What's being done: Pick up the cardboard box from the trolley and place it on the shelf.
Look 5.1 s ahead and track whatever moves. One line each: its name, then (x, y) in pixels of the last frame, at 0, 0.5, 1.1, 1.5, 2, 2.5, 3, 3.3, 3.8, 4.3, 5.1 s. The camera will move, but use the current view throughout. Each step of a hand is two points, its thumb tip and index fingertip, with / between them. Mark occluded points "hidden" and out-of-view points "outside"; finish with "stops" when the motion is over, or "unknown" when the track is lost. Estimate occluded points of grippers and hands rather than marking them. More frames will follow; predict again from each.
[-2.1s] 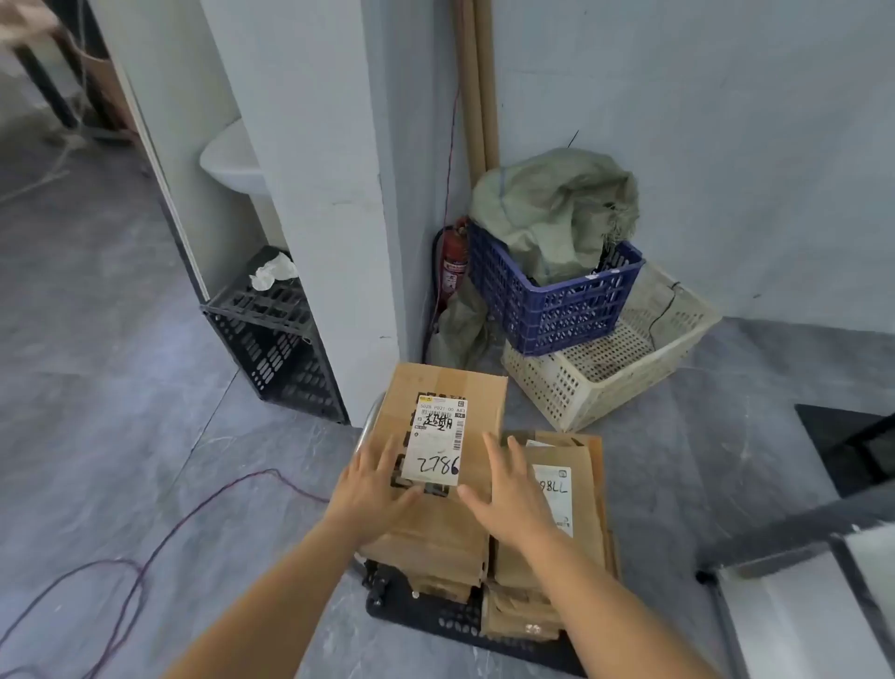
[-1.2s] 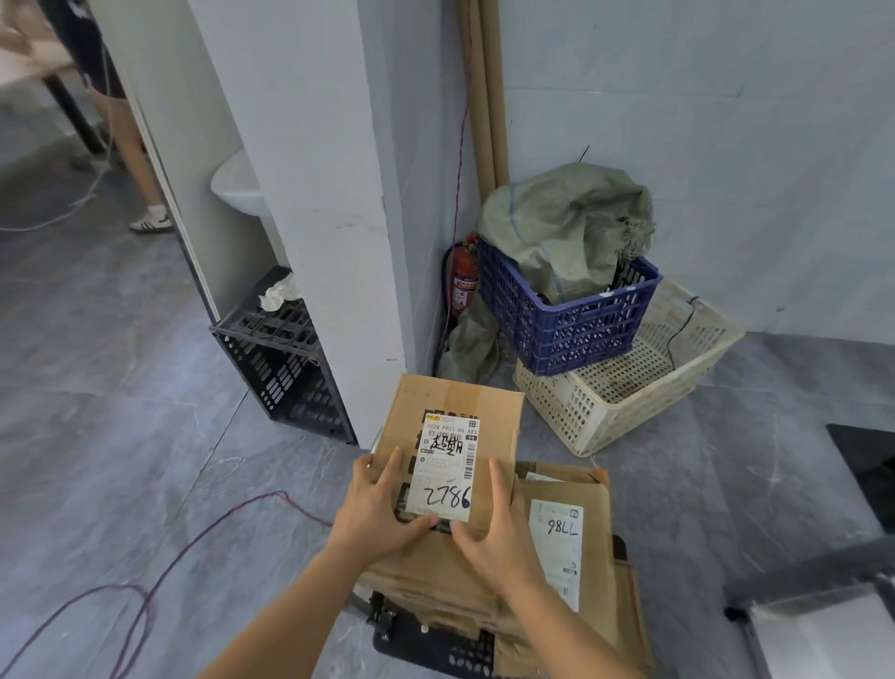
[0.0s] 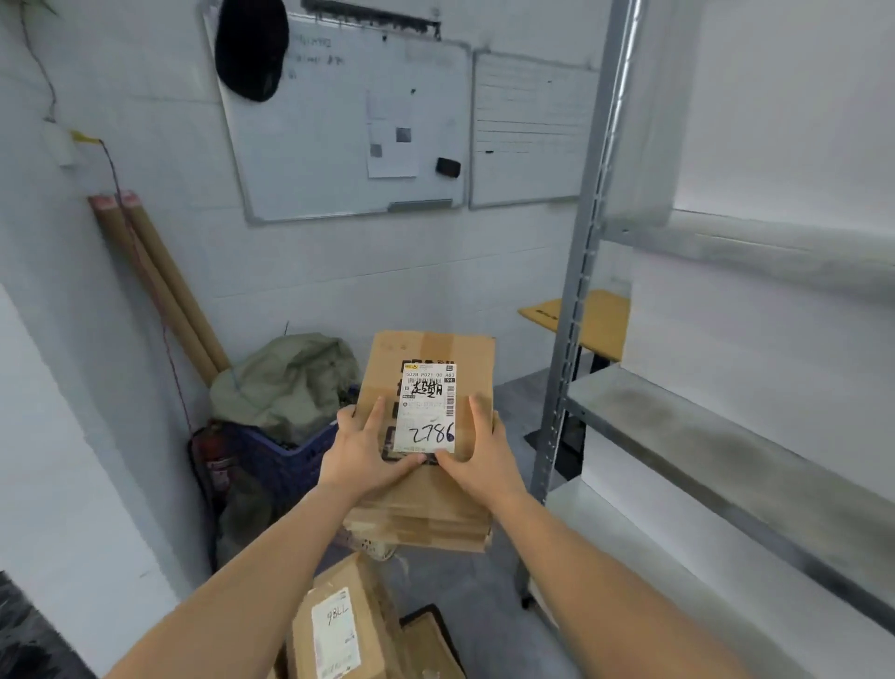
large taped cardboard box with black-edged label: (425, 434) (544, 448) (641, 426) (655, 417) (646, 396) (641, 397) (644, 387) (637, 380) stops
left hand: (424, 450)/(379, 391) (546, 453)/(516, 387) (666, 418)/(626, 367) (665, 403)/(640, 358) (650, 369)/(637, 340) (646, 362)/(638, 336) (640, 357)/(627, 332) (605, 366)/(586, 342) (470, 441)/(441, 412) (311, 576)/(272, 548) (333, 652)/(295, 623)
right hand: (434, 448)/(473, 388) (562, 453)/(616, 411) (663, 416)/(711, 388) (675, 400)/(724, 382) (661, 367)/(706, 362) (657, 362)/(700, 361) (655, 356)/(693, 349) (625, 360)/(656, 342) (508, 440)/(526, 398) (371, 555)/(383, 495) (352, 650)/(354, 583)

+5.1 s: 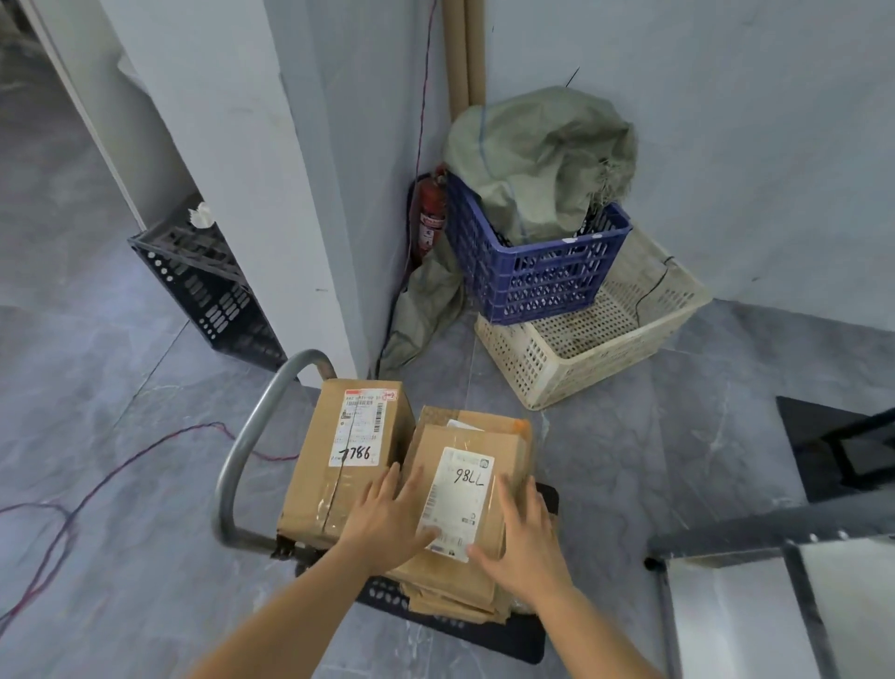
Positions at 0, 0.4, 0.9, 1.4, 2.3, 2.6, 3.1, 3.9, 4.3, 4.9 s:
small flat cardboard box with white label: (459, 507) (456, 503) (488, 441) (737, 384) hidden outside outside outside outside outside
left hand: (443, 522)/(420, 453) (452, 521)/(424, 460) (492, 486)/(457, 395) (777, 463)/(739, 286) unknown
right hand: (463, 540)/(502, 465) (448, 528)/(495, 462) (481, 491)/(537, 412) (779, 467)/outside unknown

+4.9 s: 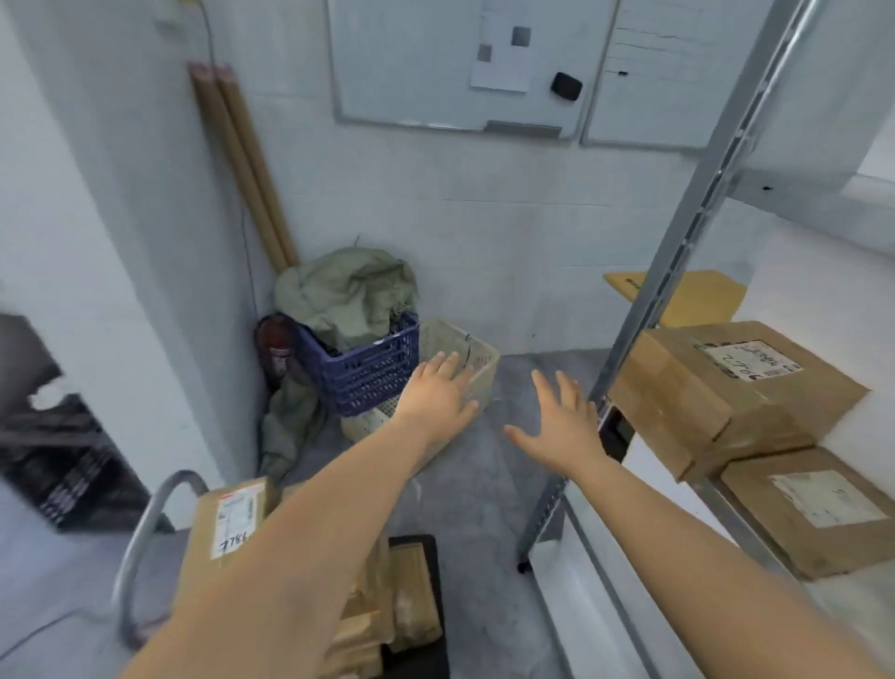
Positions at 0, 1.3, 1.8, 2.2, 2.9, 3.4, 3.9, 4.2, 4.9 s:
tall narrow cardboard box with red-and-white label: (227, 539) (210, 527) (215, 532) (220, 536) (206, 507) (243, 423) (419, 344) (519, 364) (693, 505)
left hand: (477, 397)/(470, 359) (229, 532)/(203, 511) (222, 554)/(193, 537) (224, 555)/(192, 536) (222, 523)/(179, 505) (251, 451)/(211, 412) (421, 354)/(398, 305) (524, 367)/(513, 309) (718, 471)/(710, 401)
right hand: (503, 420)/(538, 364) (228, 555)/(241, 495) (218, 574)/(242, 507) (215, 589)/(247, 539) (206, 545)/(237, 482) (239, 461)/(271, 399) (410, 360)/(450, 309) (518, 366)/(572, 330) (714, 487)/(799, 470)

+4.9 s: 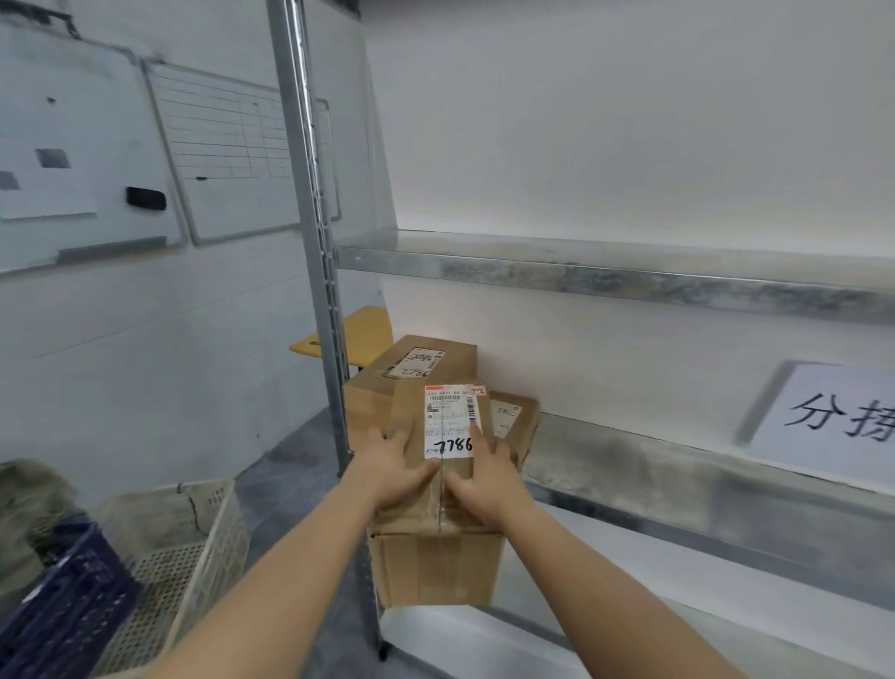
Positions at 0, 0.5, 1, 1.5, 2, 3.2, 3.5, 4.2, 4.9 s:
tall narrow cardboard box with red-and-white label: (441, 487) (594, 438) (603, 418) (578, 415) (579, 415) hidden hidden hidden hidden
left hand: (439, 454)/(410, 411) (579, 415)/(544, 375) (597, 406)/(577, 376) (577, 395)/(564, 372) (553, 393)/(538, 384) outside outside outside outside
right hand: (443, 466)/(471, 420) (585, 422)/(607, 384) (603, 406)/(631, 385) (580, 393)/(610, 380) (586, 398)/(609, 377) outside outside outside outside

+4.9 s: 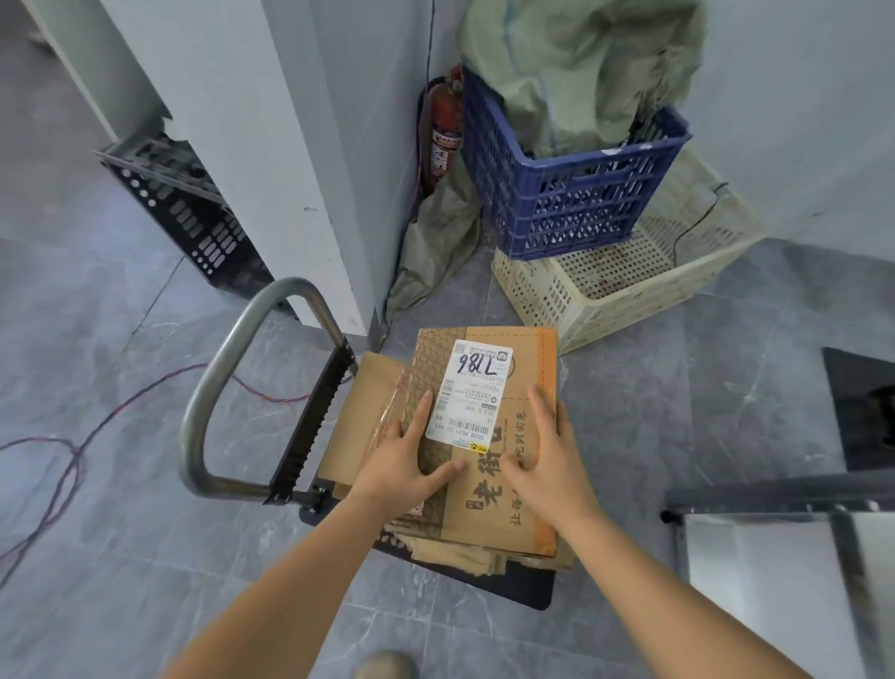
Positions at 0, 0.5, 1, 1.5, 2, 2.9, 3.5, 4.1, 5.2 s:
printed cardboard box with orange stripe: (475, 437) (700, 442) outside hidden hidden hidden hidden hidden hidden
left hand: (465, 460)/(425, 384) (740, 467)/(667, 319) unknown
right hand: (501, 450)/(533, 375) (828, 483)/outside unknown

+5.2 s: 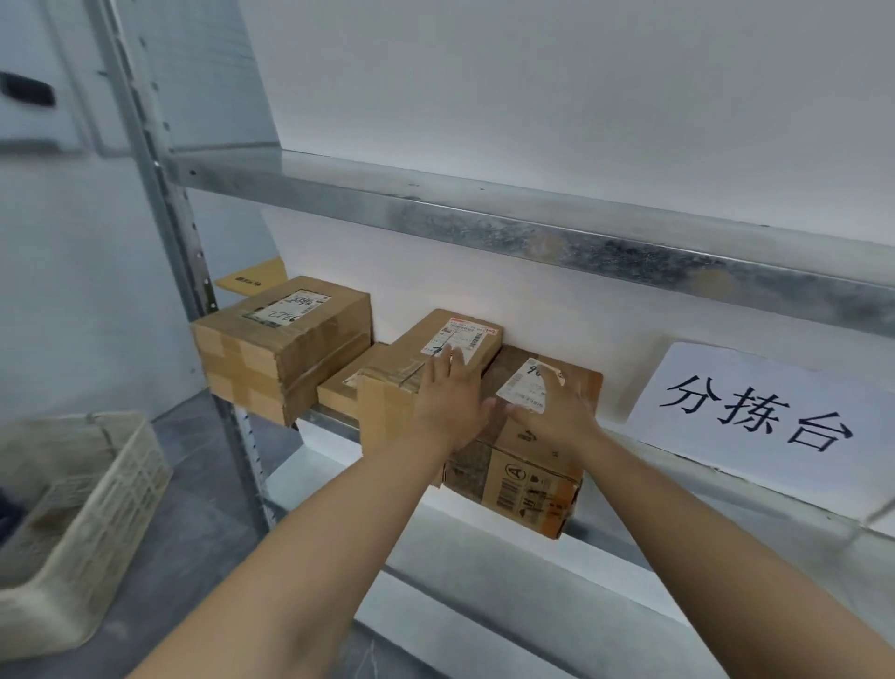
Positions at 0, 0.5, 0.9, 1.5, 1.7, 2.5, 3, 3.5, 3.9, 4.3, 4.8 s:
flat cardboard box with red-stamped, yellow-cornered label: hidden hidden outside outside outside outside outside outside outside (93, 536) (140, 445)
left hand: (492, 392)/(474, 360) (302, 470)/(275, 422) outside outside outside outside outside outside outside (8, 570)/outside (26, 493)/outside
right hand: (502, 402)/(537, 362) (300, 471)/(336, 396) (16, 624)/(52, 500) outside outside outside outside outside outside outside/(24, 460) (22, 480)/(86, 376)

